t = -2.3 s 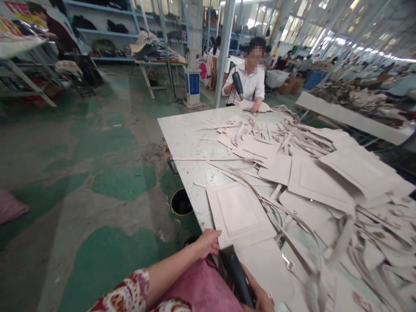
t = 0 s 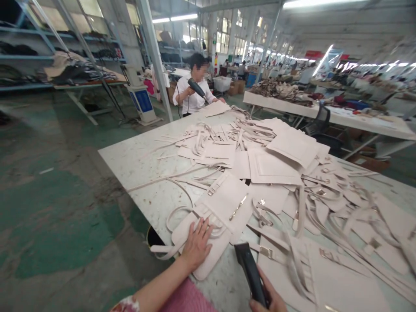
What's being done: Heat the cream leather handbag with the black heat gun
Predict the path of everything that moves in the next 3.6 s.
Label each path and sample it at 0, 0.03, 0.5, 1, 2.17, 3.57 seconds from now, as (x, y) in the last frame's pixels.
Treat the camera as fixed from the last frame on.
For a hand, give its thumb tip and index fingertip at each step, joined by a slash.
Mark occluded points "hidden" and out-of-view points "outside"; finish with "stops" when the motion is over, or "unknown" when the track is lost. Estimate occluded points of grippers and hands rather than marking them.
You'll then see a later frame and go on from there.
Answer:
black heat gun: (252, 274) (249, 271) (250, 258) (248, 273) hidden (233, 240)
cream leather handbag: (218, 217) (217, 216) (216, 218) (216, 230) (214, 234) (189, 252)
left hand: (207, 246)/(214, 228) (207, 246)/(214, 228) (206, 247)/(214, 230) (215, 273)/(217, 247) (207, 261)/(214, 252) (200, 252)/(210, 242)
right hand: (251, 295)/(254, 265) (251, 295)/(254, 265) (248, 269)/(254, 249) (247, 282)/(253, 261) unknown

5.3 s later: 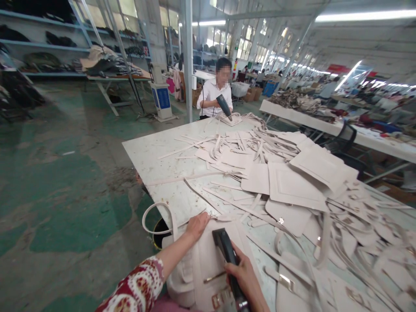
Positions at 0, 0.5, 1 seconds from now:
black heat gun: (229, 258) (234, 251) (233, 251)

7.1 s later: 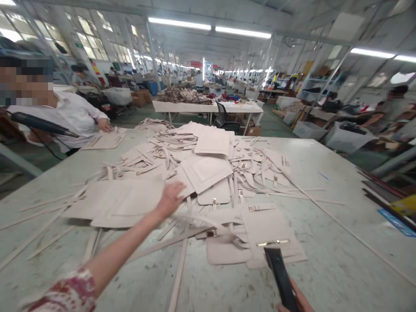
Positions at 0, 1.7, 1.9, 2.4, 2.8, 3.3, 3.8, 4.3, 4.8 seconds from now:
black heat gun: hidden hidden (238, 285) (230, 273) (261, 284) (205, 283) (249, 275) (253, 272) (288, 301)
cream leather handbag: (257, 234) outside outside outside outside outside outside outside outside
left hand: (179, 197)/(183, 188) (229, 310)/(223, 278) (226, 308)/(221, 281) (222, 305)/(220, 280) outside/(208, 288) outside/(207, 292) outside/(191, 299) outside/(191, 304) outside/(189, 295)

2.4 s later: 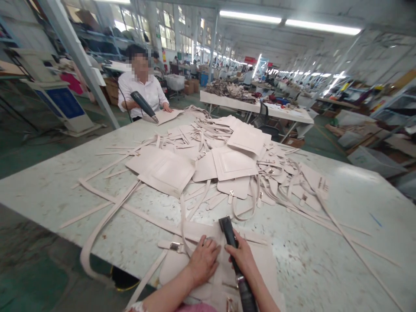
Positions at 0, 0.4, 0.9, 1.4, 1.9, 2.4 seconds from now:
black heat gun: (233, 245) (258, 267) (211, 241) (248, 256) (253, 256) (279, 293)
cream leather handbag: (224, 270) (212, 269) (204, 268) (201, 265) (203, 271) (196, 262)
left hand: (218, 265)/(221, 248) (206, 264)/(210, 248) (206, 264)/(209, 250) (184, 262)/(196, 248) (184, 267)/(195, 251) (190, 263)/(195, 245)
right hand: (230, 248)/(232, 231) (254, 273)/(259, 254) (204, 237)/(204, 218) (247, 254)/(250, 239) (248, 251)/(249, 236) (278, 296)/(279, 273)

